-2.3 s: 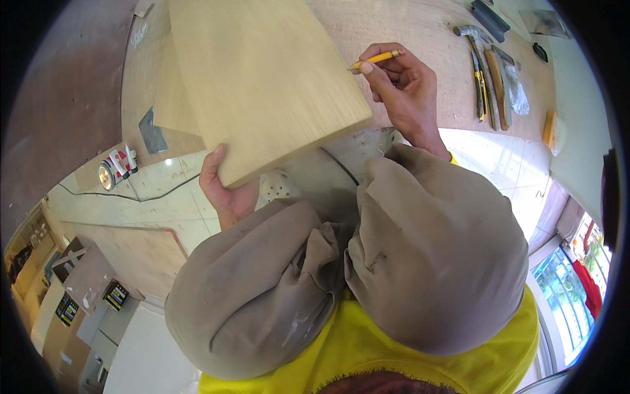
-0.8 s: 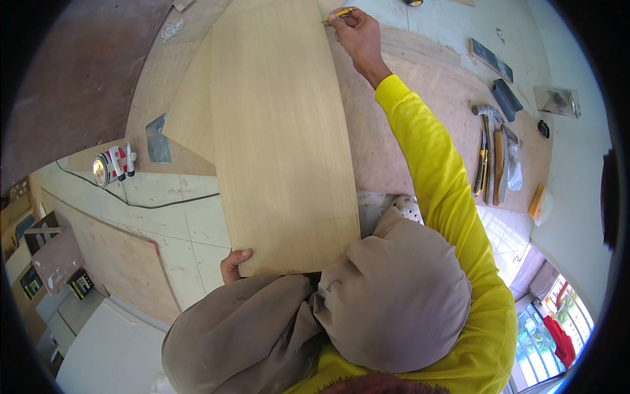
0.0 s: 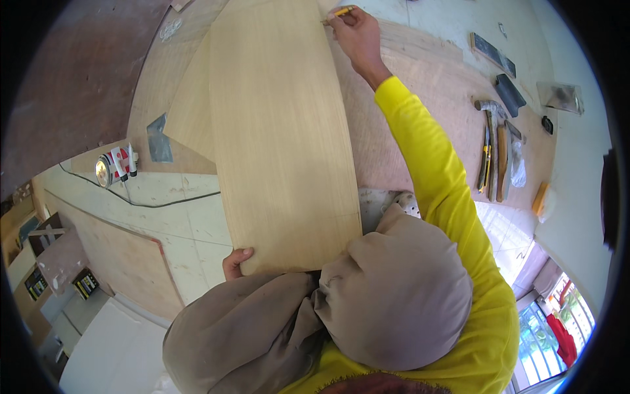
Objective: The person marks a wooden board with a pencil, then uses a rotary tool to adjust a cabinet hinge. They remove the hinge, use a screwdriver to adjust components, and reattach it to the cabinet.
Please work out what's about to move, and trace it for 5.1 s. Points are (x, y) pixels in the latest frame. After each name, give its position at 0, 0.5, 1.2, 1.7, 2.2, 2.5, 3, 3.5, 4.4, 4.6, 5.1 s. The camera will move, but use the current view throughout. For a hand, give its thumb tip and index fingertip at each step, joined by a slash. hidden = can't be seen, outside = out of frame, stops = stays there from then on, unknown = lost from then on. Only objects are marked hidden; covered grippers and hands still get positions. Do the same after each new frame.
light wooden board: (283, 128) (283, 122) (280, 109) (381, 119) (370, 125) stops
light wooden board: (191, 108) (191, 108) (191, 108) (191, 108) (259, 54) (266, 65) (247, 83) (104, 103) (108, 50) (126, 44) (103, 50)
yellow pencil: (339, 13) (338, 8) (353, 77) (447, 121) (347, 86) (287, 107) (287, 118) (270, 110) hidden hidden hidden
left hand: (246, 250)/(256, 236) (245, 244)/(258, 227) (246, 189)/(246, 187) (306, 150)/(291, 146) (189, 111)/(172, 116) (196, 120)/(185, 121) (188, 152)/(182, 145) (37, 174)/(40, 153) unknown
right hand: (328, 18)/(329, 16) (330, 13)/(331, 12) (349, 79)/(346, 76) (445, 119)/(444, 115) (344, 92)/(339, 87) (281, 109)/(280, 109) (282, 124)/(279, 122) (263, 119)/(256, 112) unknown

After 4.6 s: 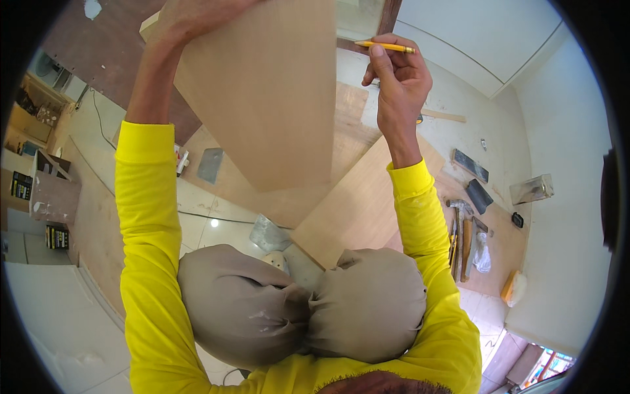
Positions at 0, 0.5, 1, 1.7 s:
yellow pencil: (385, 46) (379, 46) (370, 41) (369, 40)
right hand: (375, 47)/(376, 39) (366, 46)/(370, 40) (355, 43)/(357, 37) (355, 43)/(357, 35)

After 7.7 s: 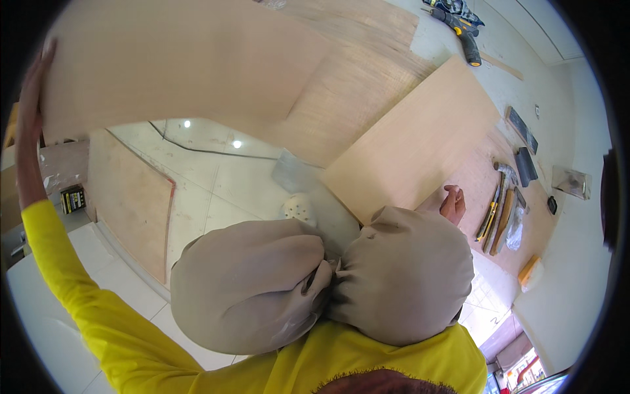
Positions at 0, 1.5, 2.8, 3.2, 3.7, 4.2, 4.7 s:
light wooden board: (413, 143) (416, 147) (317, 93) (329, 88) (351, 78) (365, 72) (328, 76)
light wooden board: (187, 59) (328, 87) hidden (296, 163) (272, 136) hidden hidden
right hand: (453, 189)/(445, 191) (502, 116)/(502, 110) (391, 21)/(388, 19) (415, 28)/(419, 33) (449, 86)/(448, 87) (487, 168)/(495, 162) (428, 166)/(417, 134)

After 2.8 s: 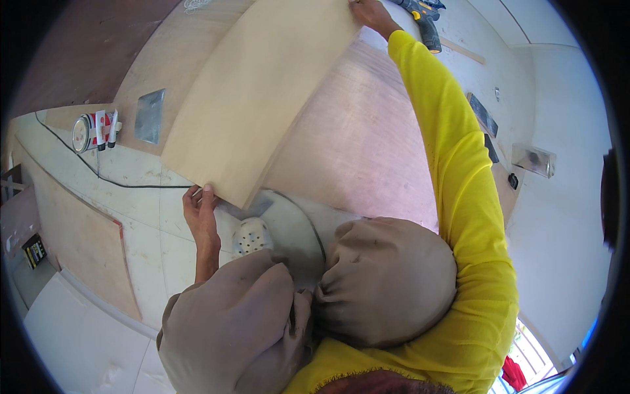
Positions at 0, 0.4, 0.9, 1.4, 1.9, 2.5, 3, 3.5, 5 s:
light wooden board: (261, 94) (275, 87) (302, 75) (320, 70) (180, 166) stops
light wooden board: hidden (244, 179) (213, 157) hidden hidden hidden hidden hidden hidden
white cabinet door: (84, 330) (84, 330) (84, 330) (84, 330) (84, 330) (84, 330) (84, 330) (84, 330) (96, 355)
left hand: (206, 186)/(200, 186) (190, 169)/(187, 168) (175, 128)/(164, 119) (275, 96)/(279, 72) (220, 159)/(219, 142) (336, 354)/(330, 349) (295, 352)/(292, 347) (264, 330)/(263, 325) (280, 319)/(283, 315)
right hand: (348, 4)/(345, 1) (377, 11)/(381, 16) (415, 79)/(412, 78) (453, 164)/(462, 157) (390, 170)/(378, 138) (387, 145)/(367, 115) (387, 129)/(371, 106) (214, 344)/(213, 334) (151, 285)/(155, 282)

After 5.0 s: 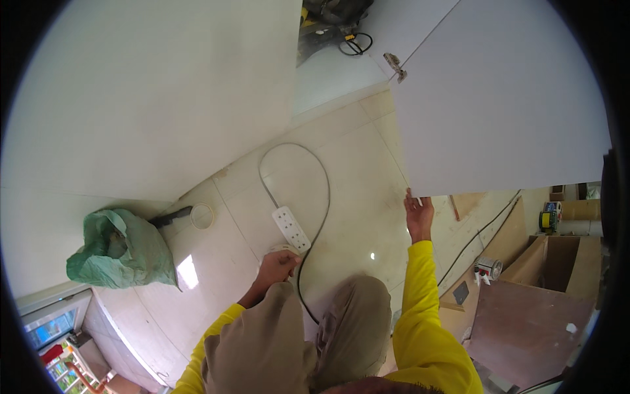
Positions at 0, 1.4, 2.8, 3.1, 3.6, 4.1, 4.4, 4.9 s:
white cabinet door: (502, 108) (470, 120) stops
yellow and silver corded drill: hidden hidden outside (380, 59) (381, 206) (377, 239) (414, 277) (413, 338)
left hand: (298, 260)/(298, 263) (307, 20)/(281, 3) outside (367, 69)/(408, 37) (371, 223)/(382, 180) (383, 258)/(382, 216) (416, 291)/(419, 271) (411, 343)/(415, 322)
right hand: (426, 192)/(417, 186) (359, 179)/(373, 166) (357, 175)/(366, 164) (360, 177)/(367, 166) (357, 177)/(366, 166) (363, 198)/(372, 180) (392, 316)/(395, 302) (376, 367)/(411, 341)

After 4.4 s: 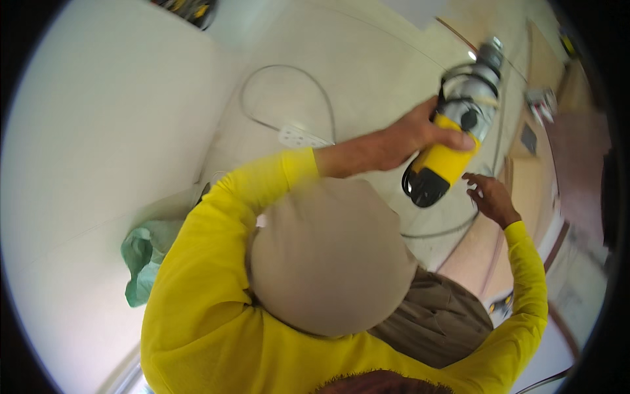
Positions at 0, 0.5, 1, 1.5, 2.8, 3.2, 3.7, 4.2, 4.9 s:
yellow and silver corded drill: (458, 128) (499, 211) (478, 264) (460, 290) (467, 298) (460, 301) (471, 311) (465, 301) (469, 298)
left hand: (468, 145)/(463, 119) (499, 220)/(494, 189) (485, 254)/(490, 243) (476, 260)/(472, 258) (492, 226)/(498, 226) (530, 196)/(529, 193) (436, 267)/(429, 264) (527, 243)/(517, 244) (542, 152)/(539, 147)
right hand: (468, 190)/(464, 173) (467, 266)/(498, 216) (464, 283)/(474, 253) (447, 304)/(457, 281) (447, 313)/(473, 297) (441, 315)/(465, 302) (460, 320)/(469, 308) (445, 314)/(471, 304) (450, 308)/(472, 303)

